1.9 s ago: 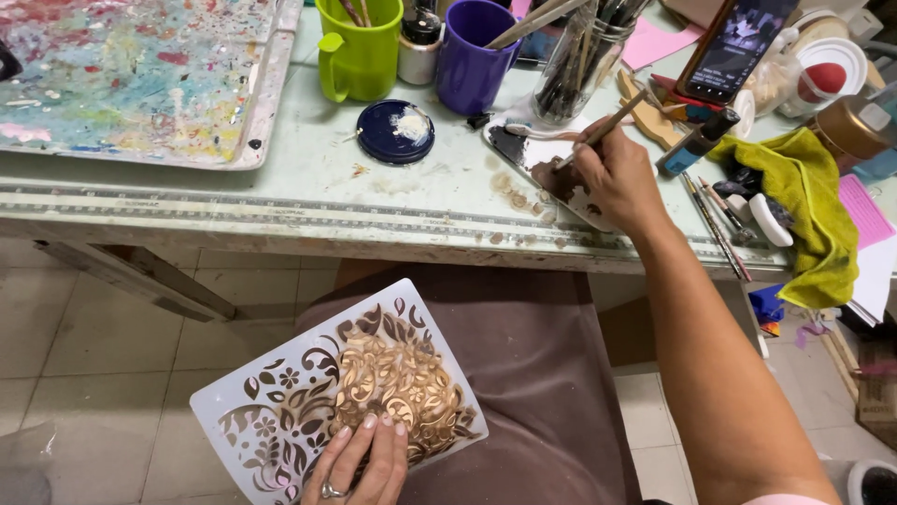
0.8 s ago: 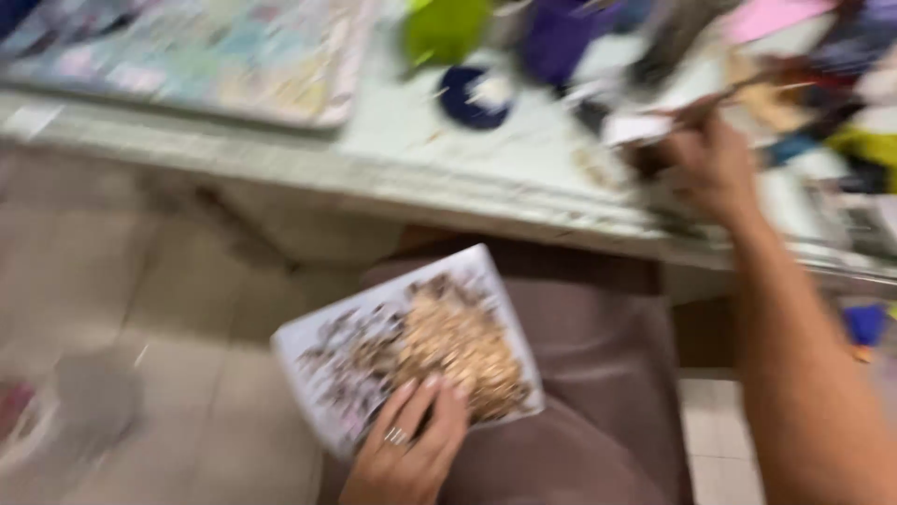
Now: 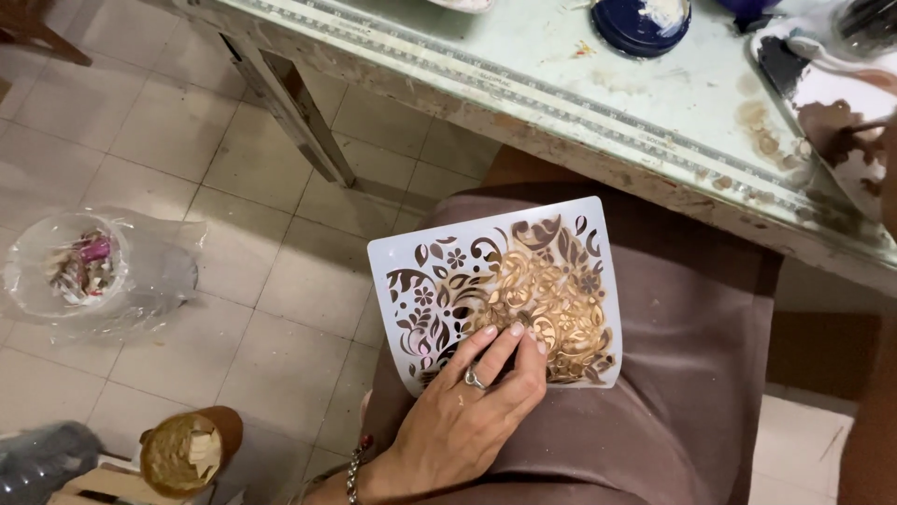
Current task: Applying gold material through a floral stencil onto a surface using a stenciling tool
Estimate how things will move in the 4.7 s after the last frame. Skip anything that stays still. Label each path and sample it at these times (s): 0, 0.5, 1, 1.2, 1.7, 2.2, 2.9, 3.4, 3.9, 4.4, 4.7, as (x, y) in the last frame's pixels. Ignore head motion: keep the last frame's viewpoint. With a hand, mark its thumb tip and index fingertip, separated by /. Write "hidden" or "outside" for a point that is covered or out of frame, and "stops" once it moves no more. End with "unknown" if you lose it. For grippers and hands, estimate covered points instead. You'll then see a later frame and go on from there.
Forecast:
wooden-handled stencil brush: (787, 232) (651, 348) (626, 334) (628, 333) (633, 332) (632, 337) (628, 343) (642, 359) (627, 365) (621, 376) (620, 383)
left hand: (513, 393)/(546, 347) (505, 389)/(539, 347) (511, 390)/(540, 351) (511, 386)/(541, 349) (515, 392)/(544, 355) (523, 387)/(538, 363) (521, 388)/(542, 363) (525, 387)/(541, 364) (527, 388)/(542, 368) (525, 388)/(544, 362) (522, 387)/(541, 360)

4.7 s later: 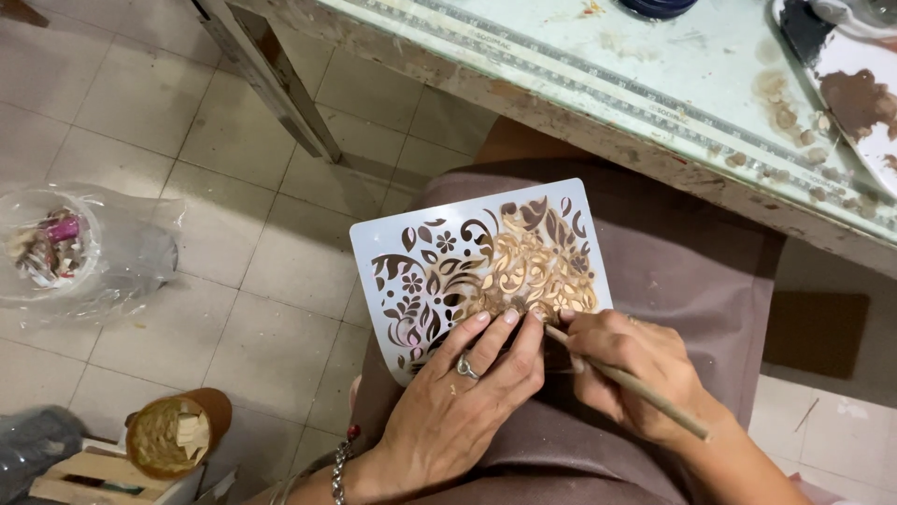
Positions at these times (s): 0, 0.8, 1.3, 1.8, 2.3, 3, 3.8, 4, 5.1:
wooden-handled stencil brush: (622, 379) (620, 376) (650, 363) (624, 365) (626, 361) (619, 352) (636, 331) stops
right hand: (576, 361)/(575, 348) (577, 358)/(581, 353) (594, 358)/(593, 342) (575, 351)/(573, 336) (577, 348)/(579, 333) (573, 342)/(570, 323) (585, 329)/(590, 313) (578, 331)/(580, 312) (586, 331)/(587, 320)

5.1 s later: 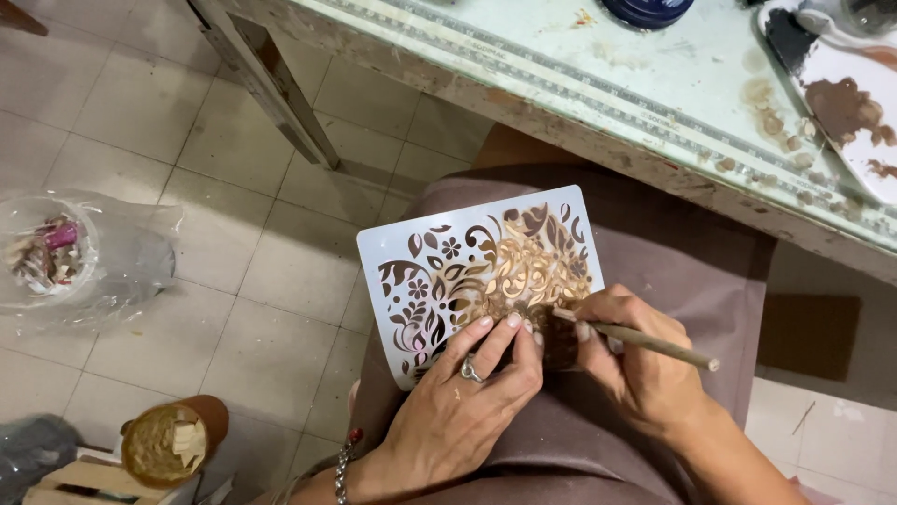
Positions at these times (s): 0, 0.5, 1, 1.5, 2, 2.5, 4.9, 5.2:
white floral stencil with gold-toned workpiece: (482, 288) (483, 287) (483, 287) (490, 285) (481, 284) (484, 283) (466, 270) (482, 278)
wooden-handled stencil brush: (631, 337) (635, 343) (636, 347) (715, 324) (694, 331) (681, 343) outside outside
left hand: (509, 385)/(538, 341) (508, 384)/(540, 342) (506, 382)/(541, 336) (518, 382)/(549, 343) (522, 374)/(567, 344) (519, 381)/(568, 341) (534, 366)/(540, 331) (544, 360)/(562, 335)
right hand: (584, 331)/(584, 321) (587, 339)/(589, 323) (583, 342)/(585, 331) (650, 316)/(654, 304) (637, 326)/(638, 318) (630, 338)/(635, 330) outside outside

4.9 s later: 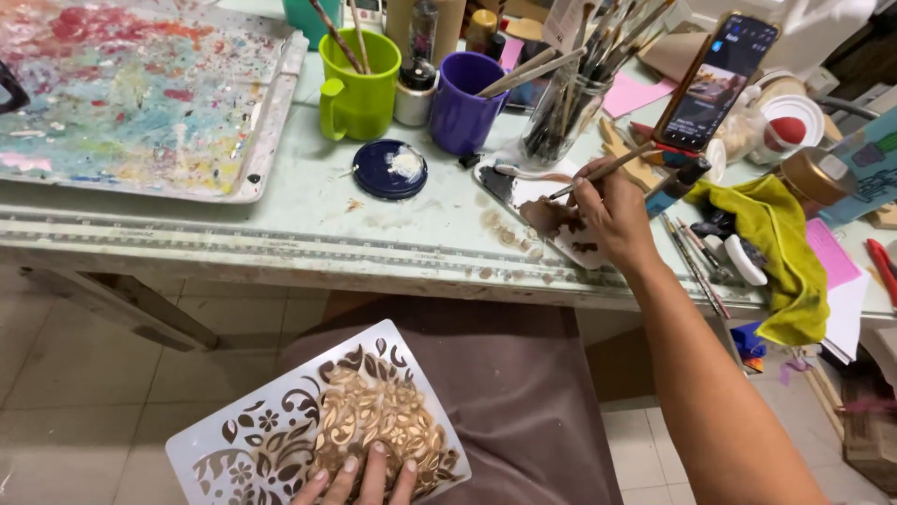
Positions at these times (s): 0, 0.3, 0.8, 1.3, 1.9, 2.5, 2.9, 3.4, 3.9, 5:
wooden-handled stencil brush: (603, 171) (586, 179) (583, 192) (528, 460) (500, 451) (499, 467) (517, 459) (500, 440) (473, 400) (474, 397)
left hand: (412, 501)/(407, 463) (400, 495)/(410, 464) outside/(403, 473) outside/(402, 469) outside/(403, 469) outside/(400, 465) outside/(395, 467) outside/(405, 466) outside/(399, 466) outside/(398, 469)
right hand: (579, 178)/(580, 181) (573, 191)/(573, 188) (599, 204)/(587, 200) (489, 460)/(490, 450) (463, 456)/(466, 446) (457, 467)/(460, 454) (479, 453)/(479, 439) (463, 448)/(464, 435) (439, 429)/(445, 391) (443, 408)/(442, 382)

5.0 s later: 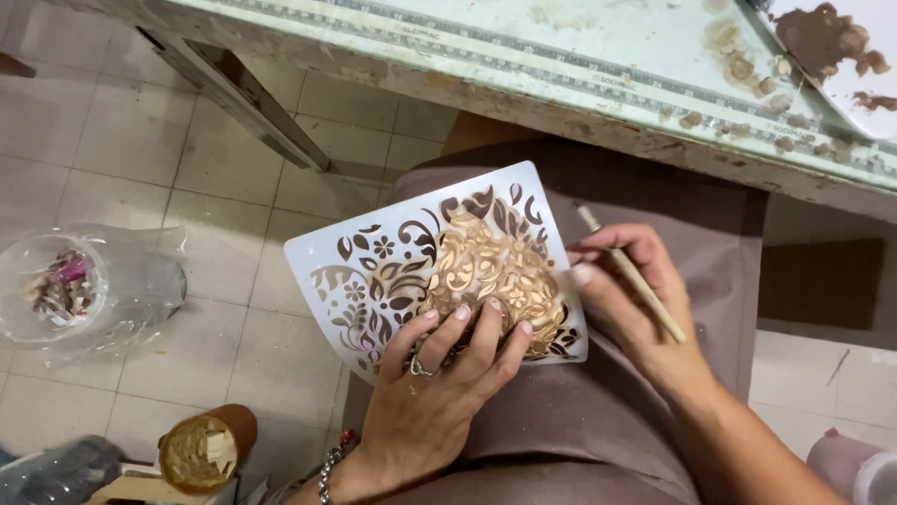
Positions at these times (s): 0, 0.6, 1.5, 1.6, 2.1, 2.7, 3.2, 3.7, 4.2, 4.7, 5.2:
wooden-handled stencil brush: (632, 275) (609, 262) (584, 255) (584, 256) (582, 257) (580, 258) (581, 257) (580, 257) (581, 261) stops
right hand: (586, 277)/(590, 248) (572, 295)/(572, 251) (544, 311)/(557, 242) (543, 311)/(555, 244) (542, 314)/(556, 248) (539, 313)/(552, 249) (540, 312)/(553, 249) (539, 311)/(553, 250) (539, 317)/(555, 253) stops

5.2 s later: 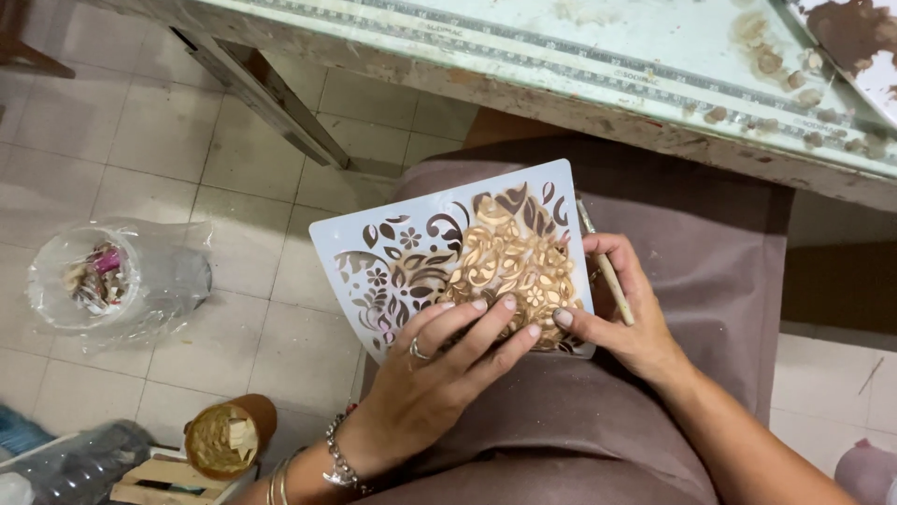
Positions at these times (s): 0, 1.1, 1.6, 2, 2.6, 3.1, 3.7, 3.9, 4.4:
wooden-handled stencil brush: (603, 261) (606, 278) (609, 289) stops
left hand: (494, 353)/(531, 330) (496, 345)/(516, 324) (442, 328)/(306, 266) (451, 327)/(426, 302) (436, 312)/(427, 292) stops

